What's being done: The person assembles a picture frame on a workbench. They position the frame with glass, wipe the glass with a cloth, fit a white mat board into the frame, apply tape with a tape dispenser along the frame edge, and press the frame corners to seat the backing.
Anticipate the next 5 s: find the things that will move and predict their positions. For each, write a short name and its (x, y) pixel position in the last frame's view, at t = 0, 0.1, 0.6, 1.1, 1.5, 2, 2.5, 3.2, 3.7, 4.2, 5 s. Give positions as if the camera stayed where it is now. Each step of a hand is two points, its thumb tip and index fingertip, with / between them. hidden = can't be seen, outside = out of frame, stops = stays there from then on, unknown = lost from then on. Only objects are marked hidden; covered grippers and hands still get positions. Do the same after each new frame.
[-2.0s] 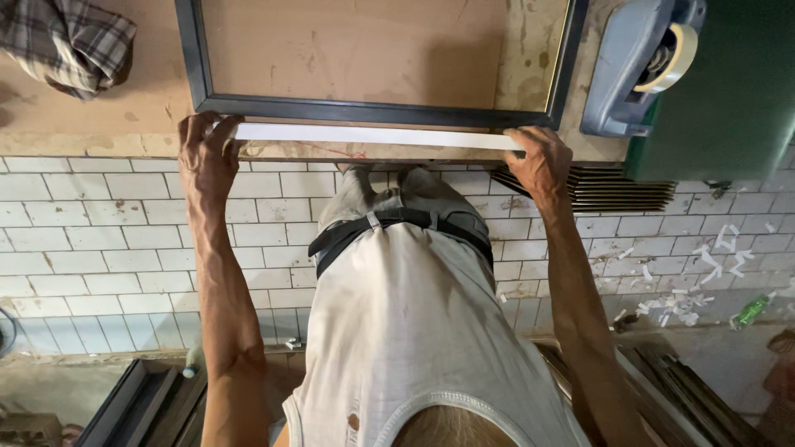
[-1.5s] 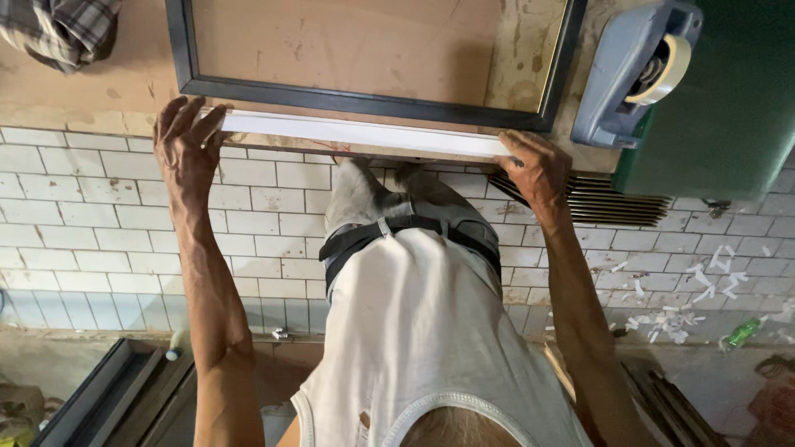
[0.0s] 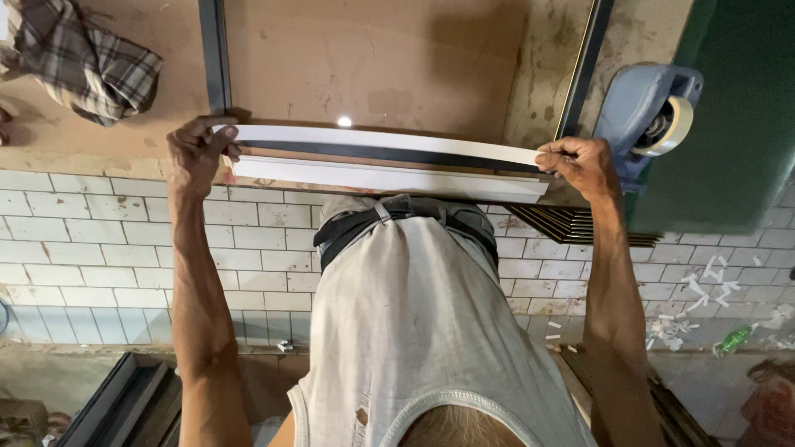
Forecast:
long white paper strip: (385, 138) (385, 139) (392, 104) (407, 1) outside outside outside stops
plaid cloth: (89, 65) (89, 65) (89, 65) (133, 26) (172, 12) outside outside (125, 28) (140, 14) (135, 2) (153, 0)
left hand: (232, 131)/(232, 124) (229, 124)/(230, 116) (213, 87)/(202, 83) outside outside outside outside (182, 78)/(166, 73) (228, 73)/(209, 68) (235, 58)/(205, 36) (262, 74)/(235, 36)
right hand: (540, 156)/(541, 149) (545, 153)/(546, 145) (589, 122)/(589, 111) (593, 43)/(595, 35) (601, 3)/outside outside (614, 21)/(624, 7) (648, 162)/(690, 153) (614, 145)/(656, 136) outside (0, 3)/outside

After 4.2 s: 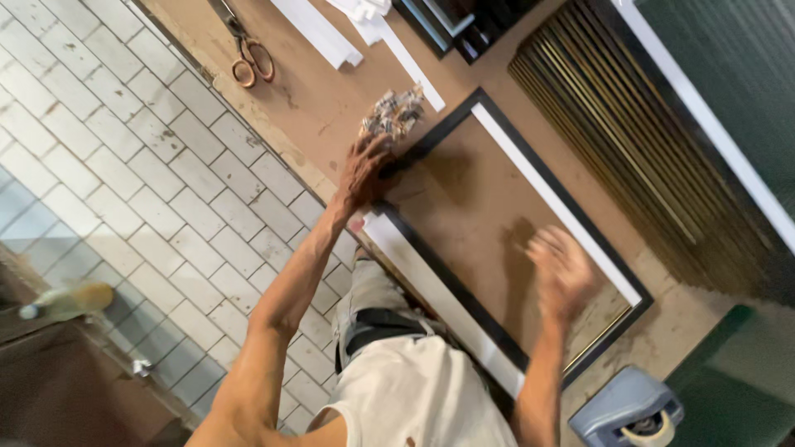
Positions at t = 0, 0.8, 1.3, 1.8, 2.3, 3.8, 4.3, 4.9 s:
long white paper strip: hidden hidden hidden hidden hidden (483, 330) (479, 299) (443, 288)
plaid cloth: (393, 118) (402, 125) (396, 131) (380, 122) (379, 115) (366, 132) stops
bundle of short white strips: (317, 27) (295, 5) (462, 164) (582, 385) (564, 380) (580, 381) stops
left hand: (400, 174)/(397, 152) (407, 195)/(414, 167) (390, 196)/(390, 173) (363, 163)/(365, 142) (360, 157)/(360, 127) (377, 242)/(384, 234) (390, 217)/(388, 215) (358, 211)/(358, 196)
right hand: (542, 245)/(553, 230) (317, 52)/(330, 32) (470, 241)/(478, 226) (533, 419)/(561, 419) (520, 418)/(537, 417) (586, 412)/(587, 406) (571, 403)/(575, 396) (521, 380)/(530, 371)

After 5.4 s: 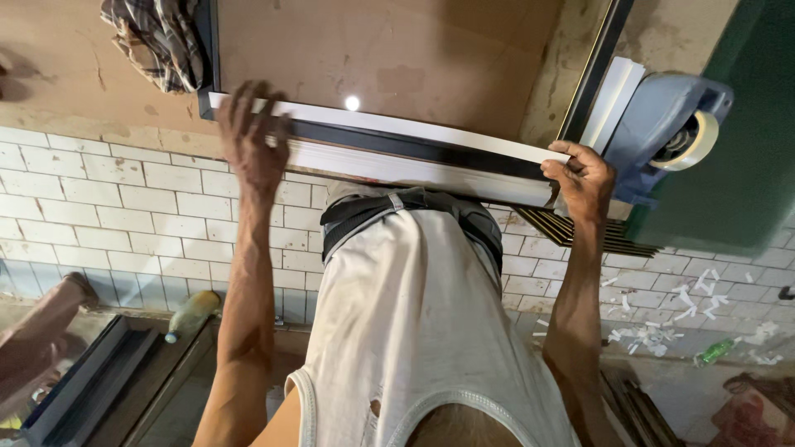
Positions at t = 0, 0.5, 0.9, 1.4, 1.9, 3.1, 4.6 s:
long white paper strip: (391, 125) (689, 53) (362, 36) (397, 111) (398, 128) (368, 134) (368, 134)
left hand: (287, 107)/(284, 93) (532, 105)/(548, 86) (300, 11)/(278, 3) (288, 107)/(250, 90) (276, 116)/(245, 93) (513, 154)/(536, 145) (514, 168)/(531, 148)
right hand: (545, 162)/(555, 145) (607, 149)/(670, 83) (500, 128)/(496, 111) (479, 120)/(475, 110) (470, 133)/(468, 121) (526, 197)/(538, 186) (615, 219)/(625, 215)

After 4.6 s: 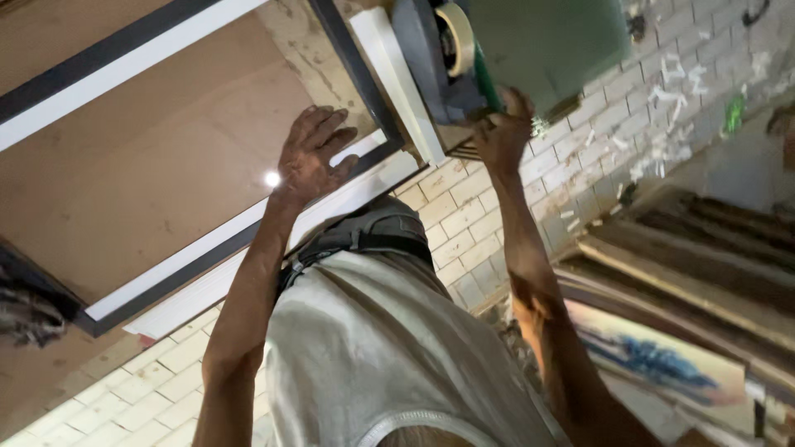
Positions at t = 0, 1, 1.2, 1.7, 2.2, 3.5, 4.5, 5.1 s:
long white paper strip: (137, 63) (137, 63) (137, 63) (137, 63) (73, 59) (101, 89) (106, 85) (108, 86)
short white paper strip: hidden (409, 100) (404, 84) (362, 80) (341, 71) (367, 60) (372, 68) (359, 63)
left hand: (355, 161)/(352, 136) (357, 149)/(355, 134) (380, 138)/(380, 109) (351, 85)/(333, 62) (331, 55)/(302, 5) (285, 47)/(254, 9) (246, 29)/outside (282, 31)/outside
right hand: (482, 121)/(488, 111) (439, 162)/(464, 136) (432, 169)/(457, 142) (400, 165)/(426, 124) (381, 139)/(400, 98) (395, 137)/(418, 96) (387, 147)/(408, 111) (386, 142)/(406, 101)

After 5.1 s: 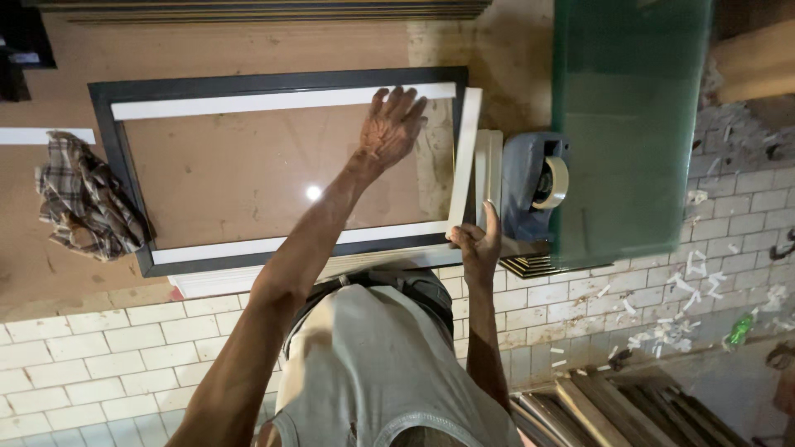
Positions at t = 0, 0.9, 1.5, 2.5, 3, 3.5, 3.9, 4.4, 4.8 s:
left hand: (423, 117)/(425, 93) (448, 130)/(447, 102) (448, 135)/(447, 102) (450, 141)/(448, 109) stops
right hand: (457, 230)/(486, 204) (457, 226)/(483, 197) (462, 121)/(460, 108) (458, 103)/(469, 82) (464, 104)/(462, 94) (463, 106)/(463, 95) (458, 96)/(456, 88) stops

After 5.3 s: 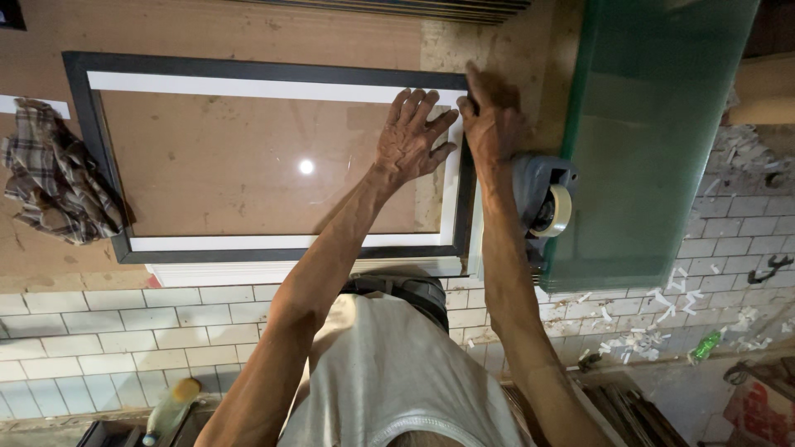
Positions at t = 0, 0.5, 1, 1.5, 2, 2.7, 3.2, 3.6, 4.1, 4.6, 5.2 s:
left hand: (453, 147)/(453, 113) (451, 148)/(454, 113) (452, 147)/(452, 113) (452, 147)/(453, 112) (455, 144)/(456, 108) (429, 232)/(449, 238) (420, 232)/(452, 232) (439, 230)/(457, 230) (429, 229)/(453, 215) (429, 223)/(452, 205) (439, 226)/(459, 210)
right hand: (460, 104)/(475, 69) (473, 124)/(461, 102) (468, 139)/(463, 94) (480, 124)/(459, 88) (483, 129)/(488, 86) (491, 293)/(501, 279) (525, 282)/(531, 268) (546, 238)/(541, 234) (540, 260)/(541, 257) (532, 257)/(534, 256) (543, 250)/(563, 253)

